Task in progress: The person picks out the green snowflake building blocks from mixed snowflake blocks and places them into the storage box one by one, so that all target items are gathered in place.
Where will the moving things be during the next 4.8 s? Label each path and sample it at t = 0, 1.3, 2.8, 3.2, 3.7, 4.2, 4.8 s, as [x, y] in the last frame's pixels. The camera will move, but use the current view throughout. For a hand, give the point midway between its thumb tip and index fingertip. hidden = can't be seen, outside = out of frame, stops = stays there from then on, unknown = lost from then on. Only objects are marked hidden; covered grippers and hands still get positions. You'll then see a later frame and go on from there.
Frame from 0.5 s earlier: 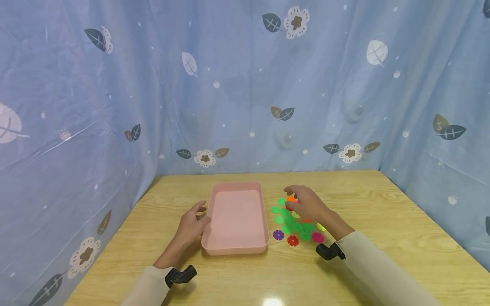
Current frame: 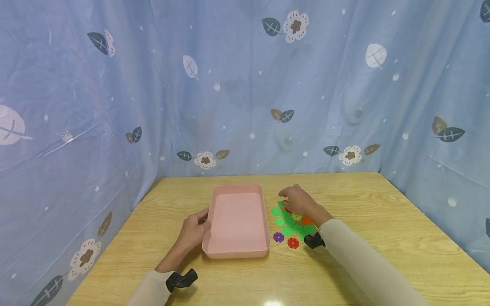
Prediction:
pink storage box: [237, 222] [240, 228] stops
green snowflake block: [281, 205] [279, 204] [250, 192] [242, 194] [233, 202] [226, 210] [223, 215]
left hand: [210, 215] [211, 221] [215, 226] stops
right hand: [283, 201] [283, 202] [253, 191] [244, 193] [236, 200] [230, 210] [228, 215]

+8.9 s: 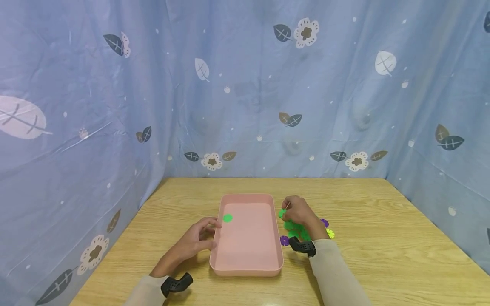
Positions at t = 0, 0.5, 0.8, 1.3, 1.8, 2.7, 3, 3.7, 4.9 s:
green snowflake block: [283, 213] [280, 204] [274, 200] [259, 200] [242, 212] [241, 218] stops
right hand: [286, 215] [283, 203] [276, 198] [260, 198] [244, 211] [240, 216] [237, 218] [238, 216] [272, 204]

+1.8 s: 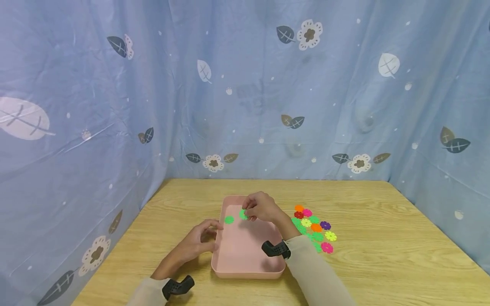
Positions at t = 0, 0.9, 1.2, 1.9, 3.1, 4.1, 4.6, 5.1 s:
right hand: [245, 213] [241, 218] [239, 220] [239, 218] [274, 206] [290, 226] [291, 231] [293, 229]

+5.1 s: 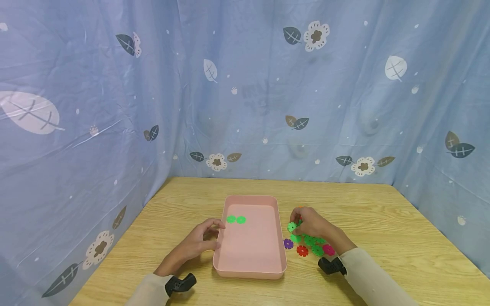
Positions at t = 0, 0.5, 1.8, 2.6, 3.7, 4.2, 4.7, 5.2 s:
green snowflake block: [292, 227] [292, 223] [261, 208] [250, 219] stops
right hand: [294, 230] [294, 222] [263, 207] [251, 218] [252, 221] [254, 222] [257, 215] [271, 202]

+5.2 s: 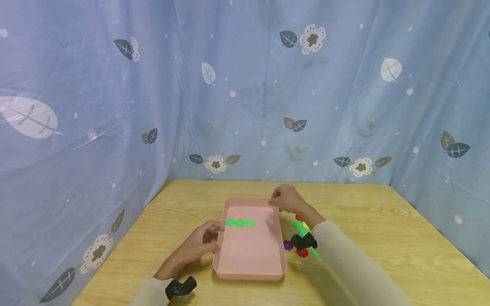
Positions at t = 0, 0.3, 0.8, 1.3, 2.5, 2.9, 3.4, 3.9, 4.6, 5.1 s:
green snowflake block: [298, 225] [298, 225] [298, 225] [297, 224] [290, 212] [277, 207] [263, 207] [260, 217] [260, 223] [260, 223]
right hand: [272, 204] [284, 207] [299, 221] [299, 226] [292, 211] [280, 206] [266, 207] [266, 217] stops

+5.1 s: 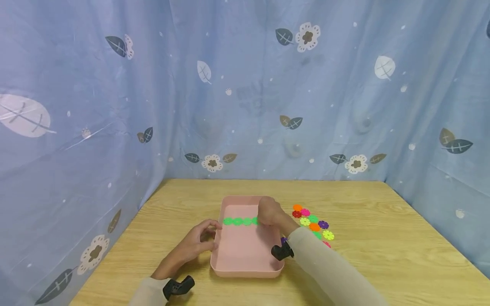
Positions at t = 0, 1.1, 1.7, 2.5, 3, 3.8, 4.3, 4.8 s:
green snowflake block: [313, 219] [313, 219] [313, 219] [313, 219] [313, 218] [316, 212] [302, 206] [287, 203]
right hand: [265, 217] [275, 207] [297, 210] [313, 218] [314, 221] [317, 215] [304, 207] [290, 201]

